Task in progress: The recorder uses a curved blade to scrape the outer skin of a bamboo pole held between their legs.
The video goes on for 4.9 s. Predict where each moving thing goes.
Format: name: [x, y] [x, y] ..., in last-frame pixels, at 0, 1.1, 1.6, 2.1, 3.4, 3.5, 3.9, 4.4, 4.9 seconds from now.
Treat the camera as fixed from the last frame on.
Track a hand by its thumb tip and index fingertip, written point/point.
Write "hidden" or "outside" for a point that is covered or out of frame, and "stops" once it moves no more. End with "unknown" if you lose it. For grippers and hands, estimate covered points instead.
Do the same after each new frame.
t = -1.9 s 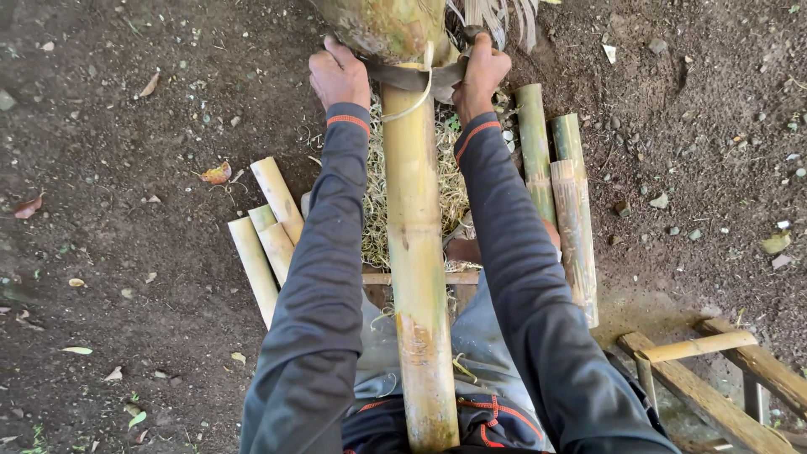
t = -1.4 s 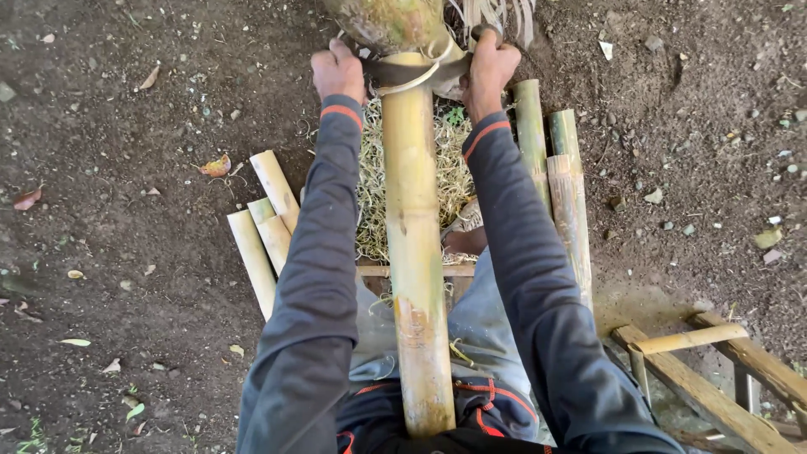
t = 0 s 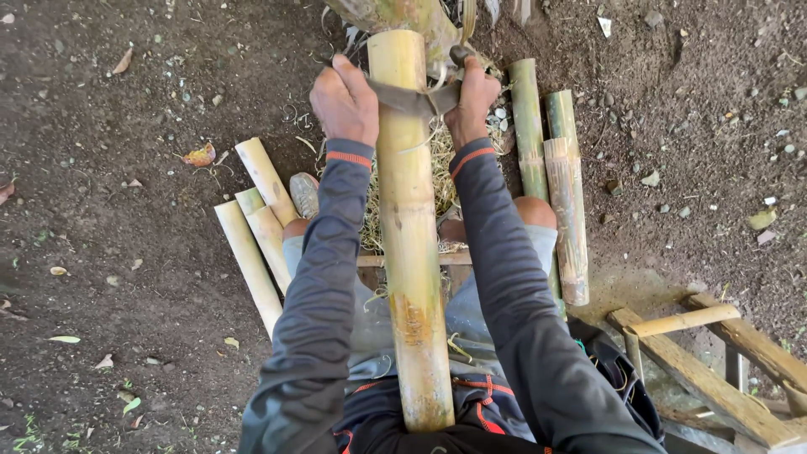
long partly scraped bamboo pole: [411, 233] [412, 210] [410, 209] [412, 206] [414, 205] [416, 201] [414, 195] [421, 177] [424, 185]
curved blade with dark handle: [424, 102] [424, 82] [422, 125] [422, 62] [453, 151] [452, 146] [449, 132] [430, 119] [420, 70]
left hand: [343, 56]/[352, 84] [346, 39]/[351, 64] [336, 92]/[344, 122] [338, 22]/[345, 58] [409, 221]/[412, 190] [408, 216]/[414, 183] [397, 197]/[382, 168] [339, 104]/[362, 122] [336, 68]/[354, 80]
right hand: [471, 54]/[460, 60] [474, 42]/[465, 48] [476, 69]/[463, 80] [472, 9]/[460, 18] [515, 93]/[502, 96] [516, 86]/[501, 91] [520, 68]/[502, 76] [503, 41]/[498, 47] outside

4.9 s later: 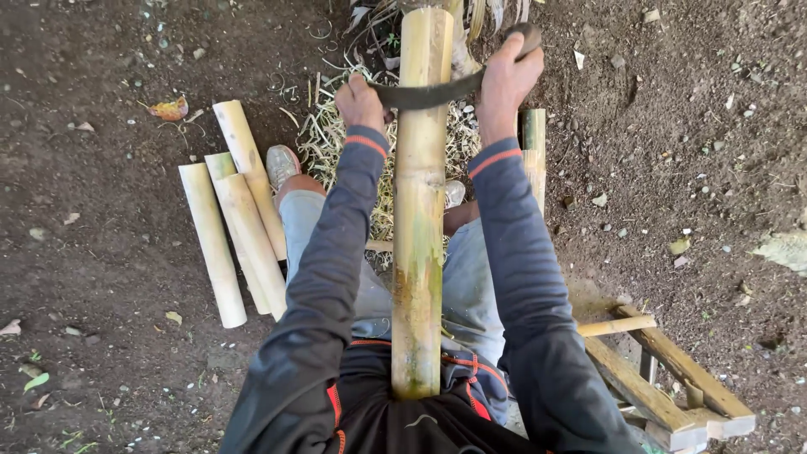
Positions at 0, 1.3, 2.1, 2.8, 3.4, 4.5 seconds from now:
long partly scraped bamboo pole: [420, 204] [419, 208] [416, 218] [414, 225] [407, 224] [413, 231]
curved blade with dark handle: [436, 95] [433, 167] [438, 94] [441, 50] [426, 176] [433, 56]
left hand: [352, 72]/[366, 87] [346, 131]/[365, 152] [345, 56]/[365, 77] [344, 6]/[357, 28] [338, 137]/[350, 159] [341, 21]/[355, 48]
right hand: [518, 35]/[514, 36] [503, 114]/[498, 114] [514, 40]/[507, 48] [506, 20]/[495, 25] [487, 136]/[481, 138] [497, 2]/[497, 18]

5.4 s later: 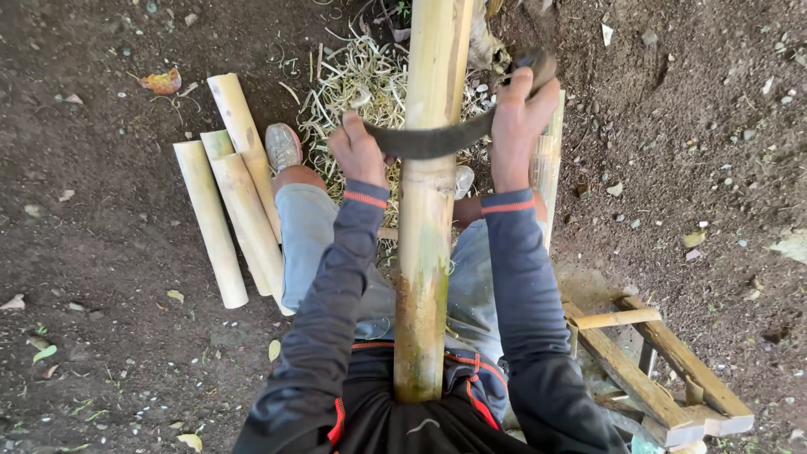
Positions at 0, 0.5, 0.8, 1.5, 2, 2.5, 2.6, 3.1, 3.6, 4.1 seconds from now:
long partly scraped bamboo pole: [427, 192] [429, 190] [427, 192] [423, 189] [423, 184] [423, 189] [423, 194] [422, 186] [419, 195] [407, 181]
curved blade with dark handle: [446, 140] [450, 148] [445, 117] [450, 31] [441, 145] [455, 62] [460, 31] outside [462, 1] [425, 122]
left hand: [348, 109]/[370, 133] [351, 113]/[370, 140] [342, 88]/[356, 104] outside/[359, 9] [344, 93]/[359, 129] outside/[367, 34] outside/[370, 7] outside outside [327, 65]/[339, 91]
right hand: [526, 71]/[525, 72] [534, 79]/[531, 83] [529, 45]/[530, 49] outside [517, 98]/[511, 107] [536, 9]/[529, 21] outside/[533, 2] outside outside [494, 81]/[482, 87]

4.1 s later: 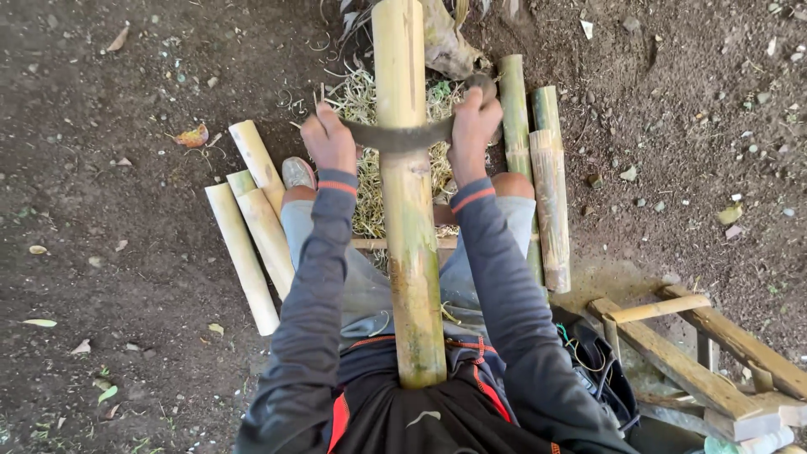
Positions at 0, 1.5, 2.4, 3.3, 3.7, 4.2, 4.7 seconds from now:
long partly scraped bamboo pole: [409, 193] [411, 209] [404, 189] [404, 200] [409, 216] [408, 205] [414, 222]
curved blade with dark handle: [416, 137] [417, 32] [417, 118] [413, 107] [419, 49] [417, 100] [421, 119]
left hand: [321, 103]/[335, 123] outside/[333, 19] [330, 75]/[341, 99] [328, 54]/[339, 90] outside/[340, 25] [337, 44]/[345, 76] [344, 73]/[353, 106]
right hand: [474, 89]/[465, 98] outside/[474, 0] [470, 74]/[461, 70] [466, 61]/[452, 62] [475, 3]/[466, 21] [472, 60]/[463, 69] [473, 72]/[460, 69]

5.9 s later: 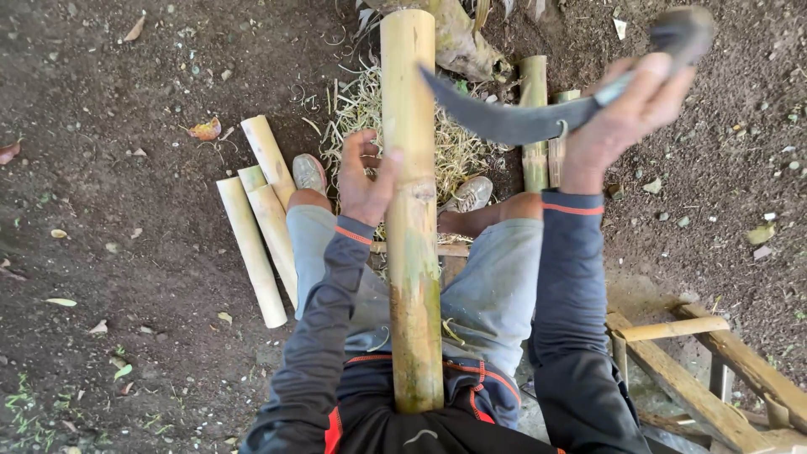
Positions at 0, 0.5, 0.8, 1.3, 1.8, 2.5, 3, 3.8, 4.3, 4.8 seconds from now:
long partly scraped bamboo pole: [411, 212] [401, 214] [394, 225] [384, 230] [359, 221] [372, 189] [372, 183] [355, 205] [368, 167] [393, 134]
curved blade with dark handle: [536, 122] [539, 150] [520, 201] [539, 176] [374, 156] [370, 43] [369, 23] [369, 132] [486, 182] [506, 174]
left hand: [387, 151]/[372, 143] [409, 170]/[378, 141] [389, 177]/[378, 147] [371, 190]/[368, 161] [267, 131]/[298, 150] [268, 27]/[291, 47] [266, 11]/[289, 32] [271, 106]/[299, 130] [349, 175]/[334, 141] outside
right hand: [650, 60]/[661, 42] [588, 89]/[626, 70] [591, 121]/[621, 110] [679, 146]/[704, 125] [456, 79]/[447, 85] outside outside [434, 53]/[430, 55] [560, 159]/[551, 148] [577, 170]/[568, 166]

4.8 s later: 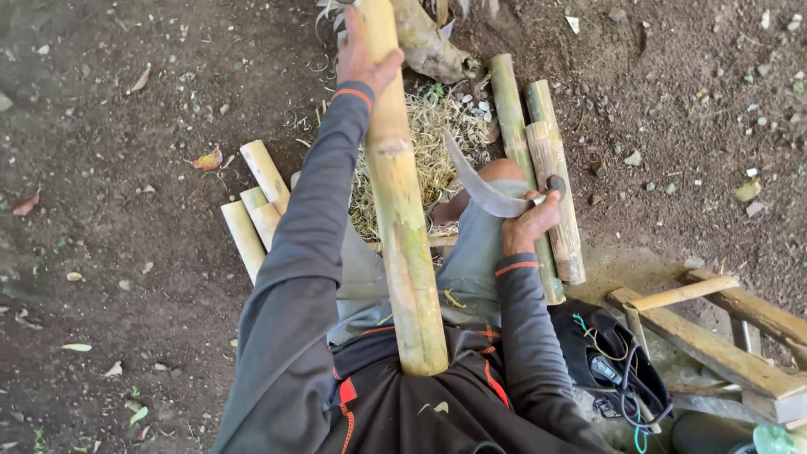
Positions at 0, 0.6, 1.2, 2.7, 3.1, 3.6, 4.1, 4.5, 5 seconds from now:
long partly scraped bamboo pole: [396, 174] [394, 184] [387, 209] [273, 180] [206, 114] [311, 229] [383, 226] [365, 241] [393, 195]
curved blade with dark handle: [497, 203] [490, 201] [480, 209] [477, 203] [521, 197] [514, 129] [466, 76] [498, 120] [507, 131]
left hand: [399, 58]/[343, 5] [393, 85]/[360, 55] [368, 172]/[388, 166] [238, 161]/[259, 143] [133, 155]/[151, 97] [269, 210]/[319, 177] [358, 217]/[407, 216] [338, 243]/[388, 227] [375, 197]/[406, 179]
right hand: [557, 191]/[549, 188] [554, 189]/[545, 183] [552, 192]/[544, 184] [547, 185]/[538, 181] [540, 173]/[521, 167] [535, 119]/[521, 101] [538, 43]/[531, 43] [555, 102]/[548, 102] [550, 123]/[539, 118]

